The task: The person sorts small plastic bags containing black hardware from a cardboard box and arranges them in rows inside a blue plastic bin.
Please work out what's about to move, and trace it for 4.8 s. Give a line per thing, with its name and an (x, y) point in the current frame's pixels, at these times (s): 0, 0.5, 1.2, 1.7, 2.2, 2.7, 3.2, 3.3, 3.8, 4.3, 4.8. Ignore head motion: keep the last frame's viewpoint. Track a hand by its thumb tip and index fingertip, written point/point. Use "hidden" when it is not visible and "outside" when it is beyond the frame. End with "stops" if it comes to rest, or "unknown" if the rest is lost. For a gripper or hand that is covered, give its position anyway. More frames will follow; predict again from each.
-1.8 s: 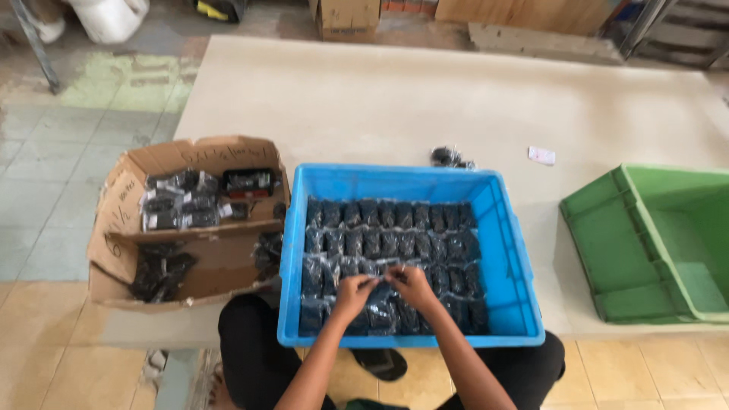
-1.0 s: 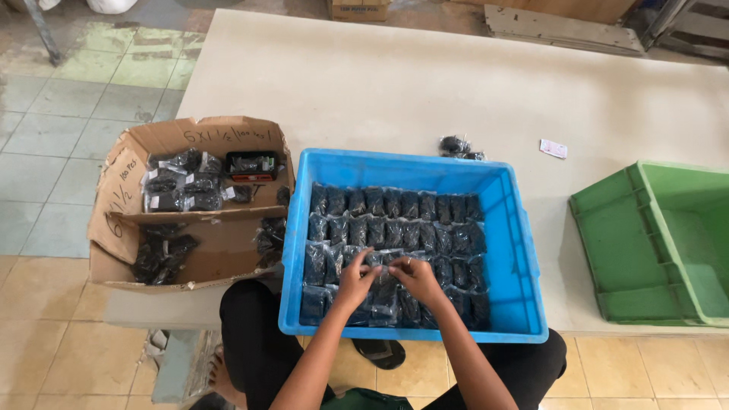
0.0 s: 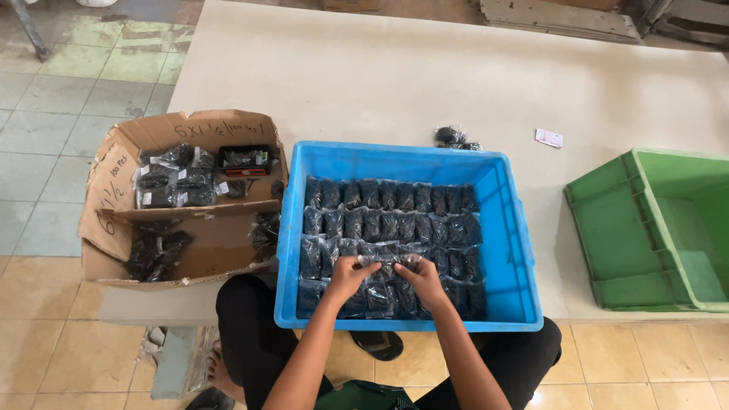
small plastic bag of black screws: (386, 270) (382, 265) (386, 278) (383, 266) (378, 265) (376, 273) (412, 262) (416, 262) (433, 257) (405, 293) (402, 300)
left hand: (379, 266)/(375, 268) (357, 242)/(374, 257) (384, 282)/(380, 274) (374, 252)/(373, 258) (368, 256)/(365, 252) (371, 255)/(373, 247) (420, 261)/(414, 245) (423, 254)/(419, 248) (431, 239)/(432, 241) (394, 285)/(404, 258) (386, 288)/(382, 283)
right hand: (395, 267)/(398, 265) (393, 281)/(398, 277) (393, 275)/(398, 276) (402, 286)/(389, 275) (378, 274)/(386, 258) (384, 297)/(379, 275) (420, 250)/(419, 248) (421, 249)/(421, 248) (440, 253)/(439, 246) (411, 288)/(403, 283) (396, 293)/(397, 285)

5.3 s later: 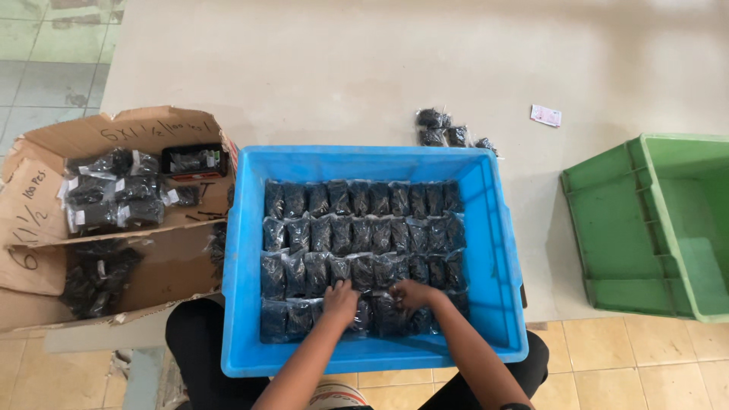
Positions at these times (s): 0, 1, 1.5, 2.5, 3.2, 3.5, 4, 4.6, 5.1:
small plastic bag of black screws: (386, 314) (381, 317) (382, 318) (369, 320) hidden hidden hidden hidden hidden
small plastic bag of black screws: hidden hidden hidden hidden hidden hidden (113, 266) (125, 276) (227, 262)
left hand: (359, 298)/(357, 301) (348, 316)/(345, 303) (346, 318)/(344, 300) (346, 323)/(349, 298) (316, 326)/(313, 291) (165, 297)/(158, 266) (113, 288)/(113, 268) (118, 288)/(118, 284) (203, 281)/(217, 272)
right hand: (397, 310)/(390, 303) (383, 304)/(377, 297) (384, 307)/(375, 301) (367, 303)/(369, 298) (335, 291)/(335, 290) (170, 277)/(168, 257) (122, 283)/(126, 262) (127, 282)/(136, 282) (243, 269)/(243, 260)

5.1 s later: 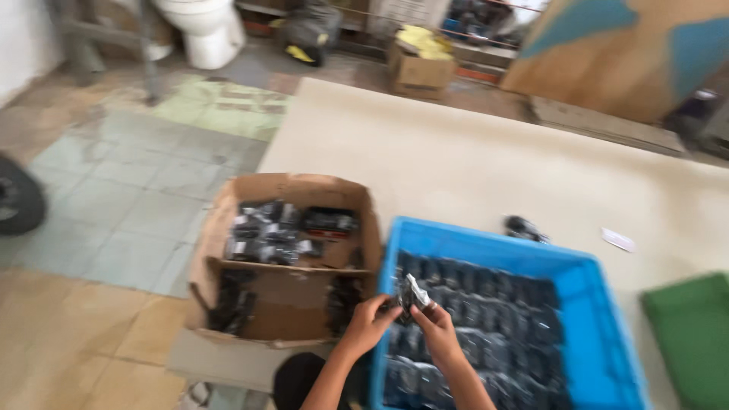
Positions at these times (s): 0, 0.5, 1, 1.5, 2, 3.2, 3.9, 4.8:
small plastic bag of black screws: (407, 298) (493, 346) (499, 354) (501, 354) (498, 362) (501, 362) (504, 354) (518, 358)
left hand: (401, 307)/(401, 304) (492, 344)/(489, 344) (507, 367)/(497, 346) (516, 369)/(502, 343) (502, 369)/(490, 356) (525, 383)/(500, 347) (502, 383)/(494, 361) (531, 369)/(523, 349)
right hand: (412, 308)/(410, 301) (515, 335)/(512, 341) (518, 352)/(515, 352) (513, 364)/(516, 365) (508, 359)/(508, 357) (512, 358)/(506, 357) (533, 355)/(524, 352) (526, 357)/(523, 355)

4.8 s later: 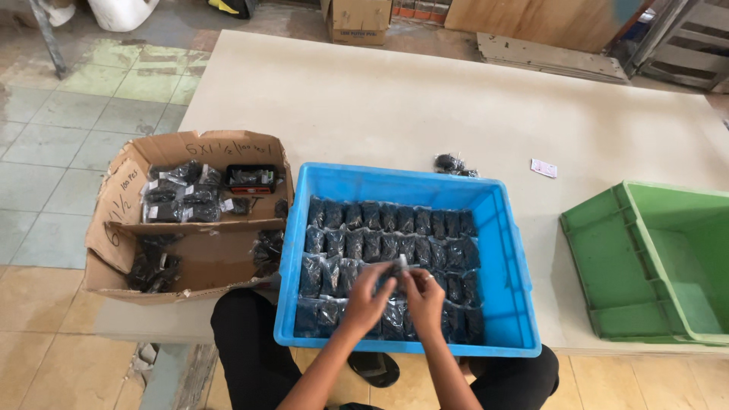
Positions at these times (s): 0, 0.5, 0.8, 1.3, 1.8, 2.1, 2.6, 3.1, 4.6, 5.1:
small plastic bag of black screws: (393, 274) (391, 293) (387, 294) (387, 286) (392, 279) (401, 277) (424, 297) (409, 322) hidden hidden
left hand: (396, 281)/(394, 265) (384, 279)/(392, 269) (376, 279)/(386, 282) (383, 268)/(386, 271) (393, 288)/(390, 283) (402, 298)/(398, 284) (410, 301)/(404, 287) (397, 330)/(403, 311) (158, 271)/(146, 255) (146, 271)/(150, 246)
right hand: (405, 274)/(404, 273) (393, 279)/(386, 271) (396, 272)/(393, 271) (395, 272)/(395, 266) (392, 287)/(399, 265) (402, 287)/(406, 270) (433, 286)/(431, 283) (411, 313)/(419, 309) (172, 269)/(173, 269) (180, 251)/(177, 252)

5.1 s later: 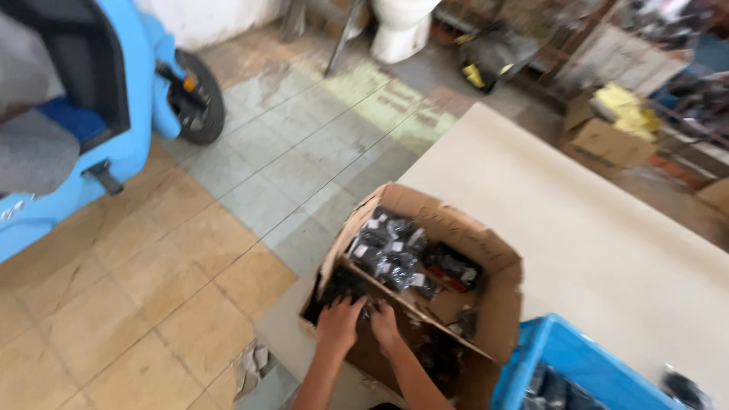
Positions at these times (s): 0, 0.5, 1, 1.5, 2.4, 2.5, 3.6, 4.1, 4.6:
small plastic bag of black screws: (366, 310) outside outside outside outside outside outside outside outside
left hand: (349, 322)/(366, 299) outside outside outside outside outside outside outside outside
right hand: (368, 304)/(364, 301) outside outside outside outside outside outside outside outside

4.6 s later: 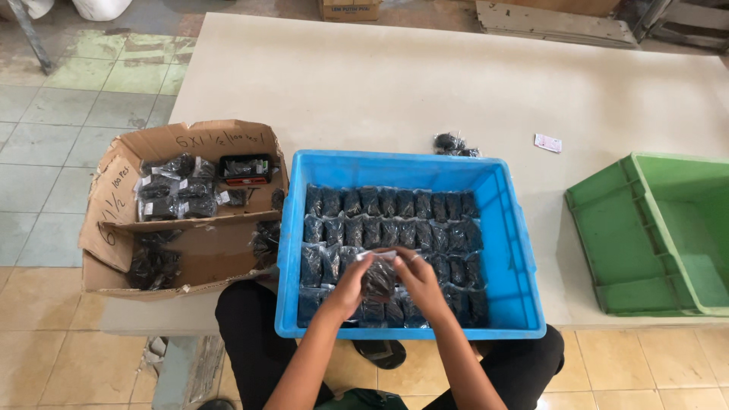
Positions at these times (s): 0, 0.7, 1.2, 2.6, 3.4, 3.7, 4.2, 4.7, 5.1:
small plastic bag of black screws: (379, 277) (381, 291) (375, 273) (384, 272) (384, 275) (392, 271) (446, 271) (445, 305) (432, 303)
left hand: (375, 251)/(390, 253) (374, 262)/(375, 265) (360, 250)/(360, 271) (378, 250)/(367, 271) (379, 263)/(378, 271) (398, 287)/(390, 280) (423, 301)/(419, 285) (411, 313)/(422, 291) (407, 311)/(418, 292)
right hand: (390, 258)/(384, 248) (392, 278)/(387, 263) (397, 271)/(391, 273) (394, 256)/(392, 273) (392, 263)/(390, 270) (405, 261)/(401, 265) (455, 262)/(452, 257) (447, 287)/(443, 286) (434, 294)/(433, 290)

